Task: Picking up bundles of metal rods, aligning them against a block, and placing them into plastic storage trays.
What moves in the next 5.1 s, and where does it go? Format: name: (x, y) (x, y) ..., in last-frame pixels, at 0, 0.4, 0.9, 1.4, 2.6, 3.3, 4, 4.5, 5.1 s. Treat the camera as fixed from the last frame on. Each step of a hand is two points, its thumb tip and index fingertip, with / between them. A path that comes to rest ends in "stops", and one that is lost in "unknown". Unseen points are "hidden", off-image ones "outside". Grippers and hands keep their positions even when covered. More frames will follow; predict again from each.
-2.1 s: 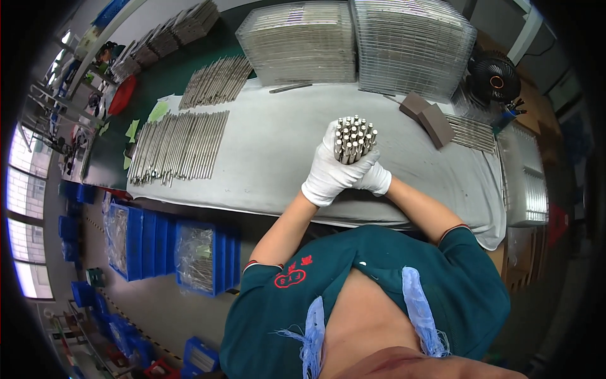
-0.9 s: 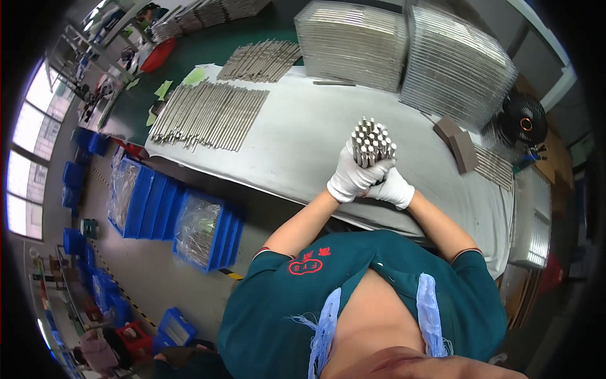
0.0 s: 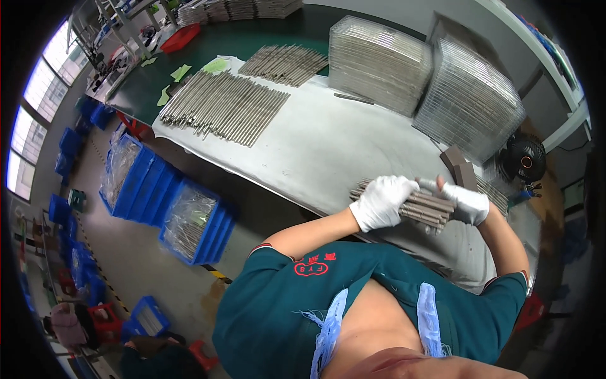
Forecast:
large bundle of metal rods: (407, 203) (372, 149) (374, 148) (381, 178) (382, 182) (395, 154) (392, 221) (399, 159) (381, 152)
left hand: (408, 204)/(415, 188) (395, 147)/(387, 129) (401, 161)/(384, 135) (405, 188)/(391, 159) (403, 191)/(393, 164) (391, 177)/(383, 158) (393, 215)/(399, 209) (421, 179)/(406, 128) (402, 139)/(396, 134)
right hand: (442, 175)/(416, 185) (377, 178)/(372, 144) (348, 190)/(349, 153) (355, 198)/(352, 172) (355, 197)/(352, 168) (419, 117)/(381, 123) (411, 223)/(383, 226) (368, 195)/(373, 164) (369, 170)/(368, 166)

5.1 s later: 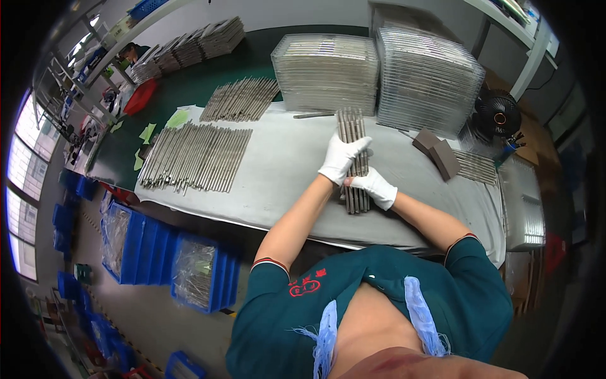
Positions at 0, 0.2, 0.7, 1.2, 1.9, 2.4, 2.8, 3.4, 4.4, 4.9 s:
large bundle of metal rods: (354, 161) (346, 166) (348, 166) (352, 169) (351, 171) (350, 169) (346, 171) (339, 163) (337, 162) (351, 166)
few metal rods: hidden hidden (342, 118) (322, 32) (322, 37) (319, 39) hidden hidden hidden hidden
clear plastic tray: (526, 204) (526, 204) (526, 204) (526, 204) (526, 204) (526, 204) (526, 204) (527, 205) (569, 176) (344, 179)
left hand: (370, 142)/(363, 138) (341, 138)/(345, 142) (338, 142)/(339, 143) (343, 147)/(345, 147) (343, 147)/(344, 149) (341, 147)/(343, 148) (340, 146)/(342, 147) (328, 137)/(330, 138) (327, 137)/(329, 137) (331, 140)/(337, 141)
right hand: (346, 182)/(345, 178) (341, 166)/(346, 179) (363, 124)/(370, 122) (339, 35)/(339, 26) (342, 36)/(342, 31) (340, 37)/(337, 36) (317, 46)/(317, 40) (523, 241)/(528, 241) (582, 212)/(585, 208) (414, 159)/(411, 157)

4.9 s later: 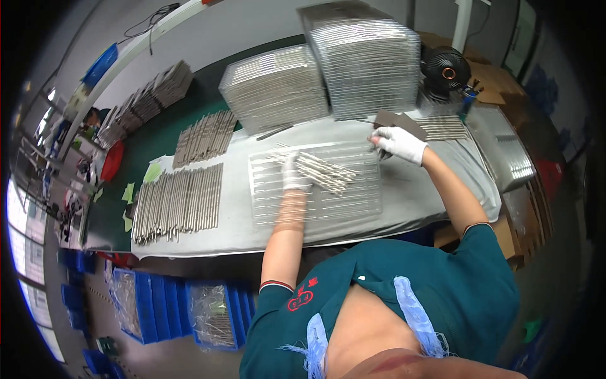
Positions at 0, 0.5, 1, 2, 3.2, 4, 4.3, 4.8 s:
handful of metal rods: hidden hidden hidden hidden hidden (327, 156) (331, 155) (351, 119)
clear plastic tray: (315, 185) (300, 183) (253, 72) stops
right hand: (369, 142)/(366, 141) (343, 200)/(337, 181) (267, 71)/(273, 61) (256, 92)/(245, 69) (307, 179)/(320, 165) (312, 162)/(317, 166) (319, 157)/(319, 162) (337, 127)/(330, 128)

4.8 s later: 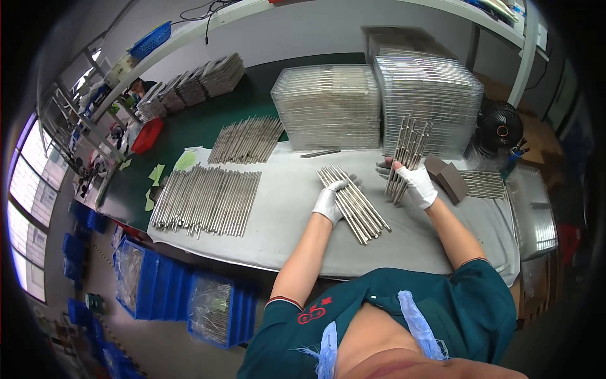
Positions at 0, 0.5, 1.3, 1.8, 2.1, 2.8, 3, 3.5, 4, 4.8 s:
handful of metal rods: (407, 159) (404, 169) (400, 164) (396, 159) (388, 165) (352, 134) (312, 84) (312, 79) (314, 74) (312, 71)
right hand: (393, 164)/(385, 162) (387, 178)/(383, 170) (385, 174)/(380, 166) (384, 174)/(379, 163) (380, 182)/(377, 178) (367, 151)/(366, 148) (339, 91)/(339, 84) (337, 76)/(341, 73) (335, 75)/(335, 69) (332, 72)/(334, 64)

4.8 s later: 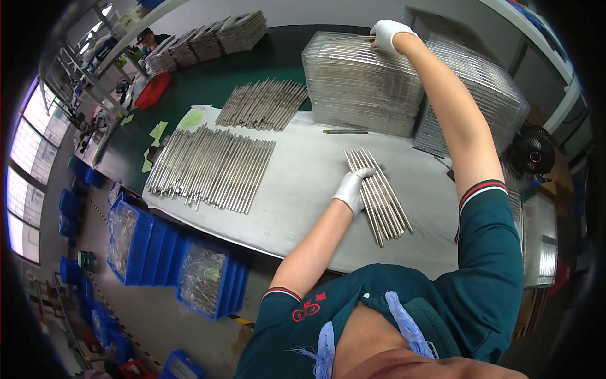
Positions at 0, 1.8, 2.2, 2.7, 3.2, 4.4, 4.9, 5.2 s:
large bundle of metal rods: (378, 197) (370, 197) (375, 195) (376, 197) (377, 196) (374, 192) (372, 192) (365, 189)
small bunch of metal rods: hidden (368, 154) (359, 24) (358, 35) (359, 34) hidden hidden hidden
left hand: (373, 171)/(381, 167) (366, 169)/(368, 160) (377, 168)/(376, 159) (377, 169)/(376, 160) (377, 171)/(375, 161) (370, 157)/(380, 157) (364, 156)/(376, 158) (358, 153)/(369, 155)
right hand: (373, 46)/(375, 38) (394, 166)/(390, 159) (387, 32)/(385, 28) (379, 40)/(378, 33) (379, 39)/(376, 33) (395, 206)/(396, 186) (541, 254)/(553, 246) (534, 280)/(539, 275)

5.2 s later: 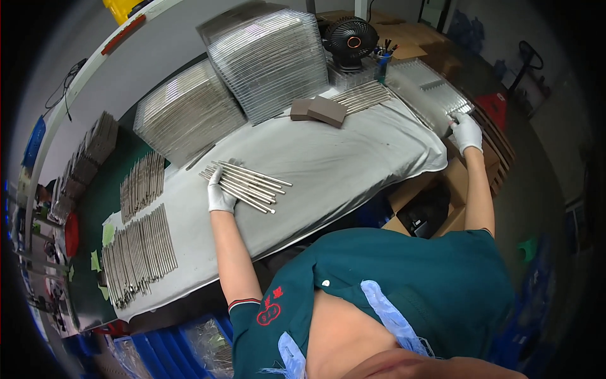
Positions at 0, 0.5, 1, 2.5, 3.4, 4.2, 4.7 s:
clear plastic tray: (431, 90) (433, 93) (426, 88) (249, 188) (257, 38) (178, 95) (177, 97)
clear plastic tray: hidden hidden (426, 91) (247, 195) stops
right hand: (452, 122)/(454, 114) (454, 121)/(456, 118) (460, 107)/(464, 102) (286, 218)/(270, 193) (221, 67)/(220, 48) (178, 117)/(167, 94) (172, 118)/(162, 102)

